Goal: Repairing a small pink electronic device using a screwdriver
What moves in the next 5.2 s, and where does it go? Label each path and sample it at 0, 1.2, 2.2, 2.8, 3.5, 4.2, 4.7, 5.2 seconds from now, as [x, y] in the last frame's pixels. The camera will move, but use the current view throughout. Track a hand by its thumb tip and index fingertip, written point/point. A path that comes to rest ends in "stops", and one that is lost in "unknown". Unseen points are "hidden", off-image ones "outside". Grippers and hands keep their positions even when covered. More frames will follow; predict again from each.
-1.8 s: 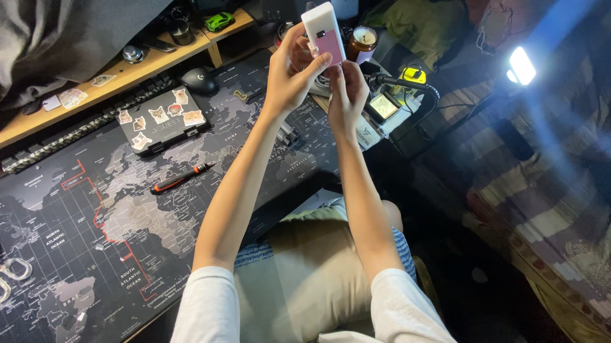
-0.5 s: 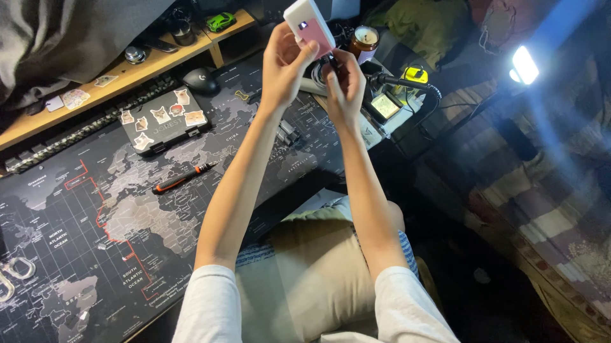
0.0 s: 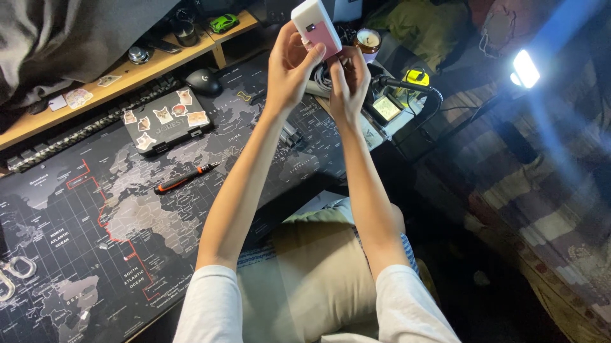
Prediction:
pink and white power bank: [317, 30] [48, 121] [118, 218] [109, 226] [107, 220] [113, 219] [115, 206] [105, 220]
orange and black screwdriver: [185, 179] [185, 179] [143, 127] [149, 141] [199, 128] outside [286, 321] [362, 285]
checkered cushion: [307, 276] [307, 276] [307, 276] [307, 276] [307, 276] [307, 276] [307, 276] [246, 323]
left hand: [323, 47]/[313, 20] [28, 124]/outside [142, 222]/[131, 198] [134, 226]/[132, 200] [140, 219]/[126, 195] [136, 223]/[129, 199] [139, 210]/[120, 183] [196, 275]/[197, 247]
right hand: [333, 62]/[330, 56] [241, 117]/[229, 103] [134, 123]/[120, 89] [139, 144]/[127, 109] [193, 135]/[171, 135] outside outside/[271, 338] [359, 293]/[342, 281]

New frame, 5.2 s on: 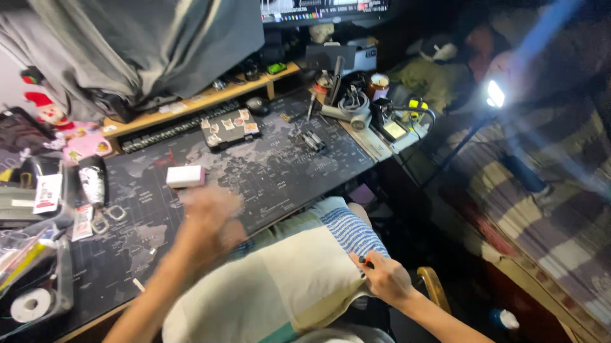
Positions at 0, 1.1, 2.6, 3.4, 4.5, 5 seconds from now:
pink and white power bank: [185, 176] [185, 176] [186, 169] [184, 164] [190, 161] [181, 156]
orange and black screwdriver: [368, 264] hidden hidden [202, 144] [211, 143] [213, 148]
checkered cushion: [267, 286] [307, 277] [260, 263] stops
left hand: [236, 231]/[241, 207] [261, 312]/[272, 281] [203, 187]/[188, 161] [205, 178]/[186, 158] [207, 179]/[194, 159] [188, 172]/[183, 151]
right hand: [365, 267]/[350, 253] [359, 201]/[363, 195] [210, 130]/[200, 118] [200, 162]/[190, 160] [205, 189]/[202, 161] [196, 181]/[197, 161]

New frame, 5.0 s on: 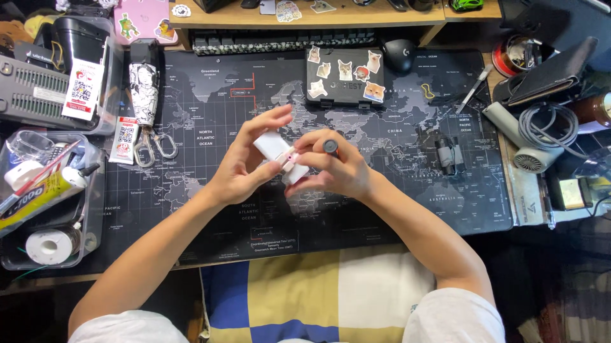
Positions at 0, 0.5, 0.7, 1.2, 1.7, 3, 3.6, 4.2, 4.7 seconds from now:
orange and black screwdriver: [329, 149] [319, 150] [338, 140] [330, 127] [327, 136] hidden hidden hidden hidden
left hand: [278, 168]/[282, 125] [282, 166]/[281, 130] [287, 165]/[275, 134] [298, 164]/[280, 139] [297, 162]/[279, 137] [290, 155]/[286, 145] [288, 158]/[285, 148] [290, 158]/[283, 150] [289, 159]/[280, 151]
right hand: [284, 184]/[298, 159] [283, 190]/[290, 156] [308, 175]/[316, 131] [309, 138]/[340, 95] [307, 143]/[321, 118] [310, 156]/[300, 146] [307, 157]/[298, 144] [308, 162]/[295, 150] [301, 165]/[295, 153]

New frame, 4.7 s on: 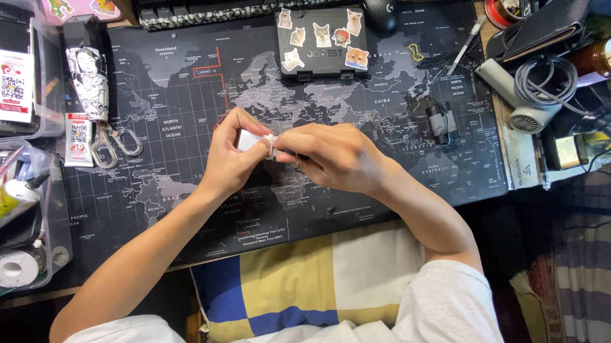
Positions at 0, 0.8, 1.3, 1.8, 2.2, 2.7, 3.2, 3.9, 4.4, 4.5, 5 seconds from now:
pink and white power bank: [259, 144] [257, 144] [253, 142] [252, 145] [250, 144] [273, 148] [276, 153] [272, 130] [272, 136] stops
orange and black screwdriver: hidden hidden hidden hidden hidden [346, 96] [334, 81] [339, 74] [359, 102] [360, 107] [346, 131]
left hand: [269, 144]/[259, 136] [267, 144]/[258, 137] [271, 142]/[261, 137] [269, 142]/[255, 138] [272, 141]/[258, 135] [260, 144]/[263, 131] [277, 156]/[270, 139] [268, 142]/[278, 115] [274, 164]/[272, 107] [277, 166]/[273, 109] [279, 165]/[271, 118]
right hand: [280, 153]/[271, 141] [283, 155]/[269, 146] [286, 161]/[266, 158] [284, 159]/[269, 153] [277, 159]/[265, 147] [324, 99]/[350, 59] [320, 79]/[340, 42] [326, 71]/[355, 24] [356, 101]/[386, 53] [356, 108]/[385, 59] [337, 140]/[367, 83]

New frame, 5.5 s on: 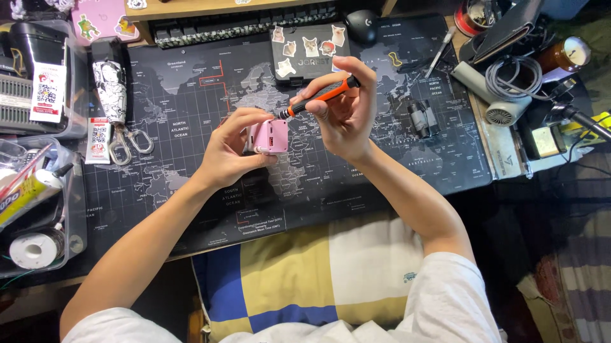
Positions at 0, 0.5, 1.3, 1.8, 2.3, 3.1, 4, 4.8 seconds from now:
pink and white power bank: [268, 136] [269, 136] [254, 127] [239, 120] [238, 122] [238, 125] stops
orange and black screwdriver: [319, 97] [316, 95] [309, 91] [292, 89] [294, 89] [297, 93] stops
left hand: [274, 159]/[270, 119] [276, 160]/[273, 119] [268, 147]/[261, 107] [262, 131]/[250, 100] [258, 130]/[245, 99] [255, 134]/[247, 105] stops
right hand: [312, 104]/[335, 65] [310, 102]/[333, 63] [303, 96]/[316, 80] [301, 79]/[296, 77] [302, 85]/[296, 66] [307, 84]/[300, 70] [314, 90]/[301, 67] [314, 88]/[300, 64]

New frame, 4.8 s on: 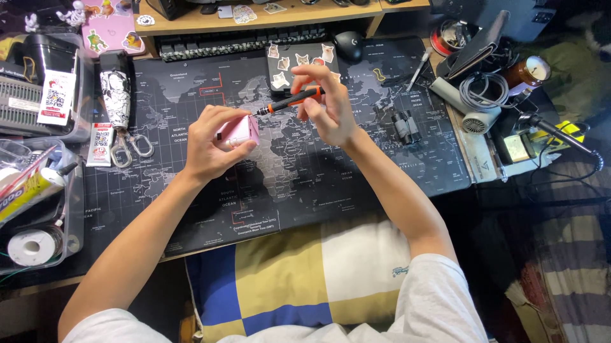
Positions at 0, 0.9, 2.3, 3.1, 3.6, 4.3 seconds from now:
pink and white power bank: [238, 131] [237, 133] [236, 139] [242, 146] [254, 138] [251, 133]
left hand: [255, 141]/[247, 115] [257, 143]/[247, 117] [242, 147]/[248, 125] [239, 152]/[255, 132] [266, 145]/[271, 136] [259, 137]/[254, 135]
right hand: [308, 96]/[295, 74] [305, 92]/[295, 76] [307, 106]/[296, 88] [315, 100]/[312, 80] [310, 82]/[305, 70] [306, 91]/[304, 78]

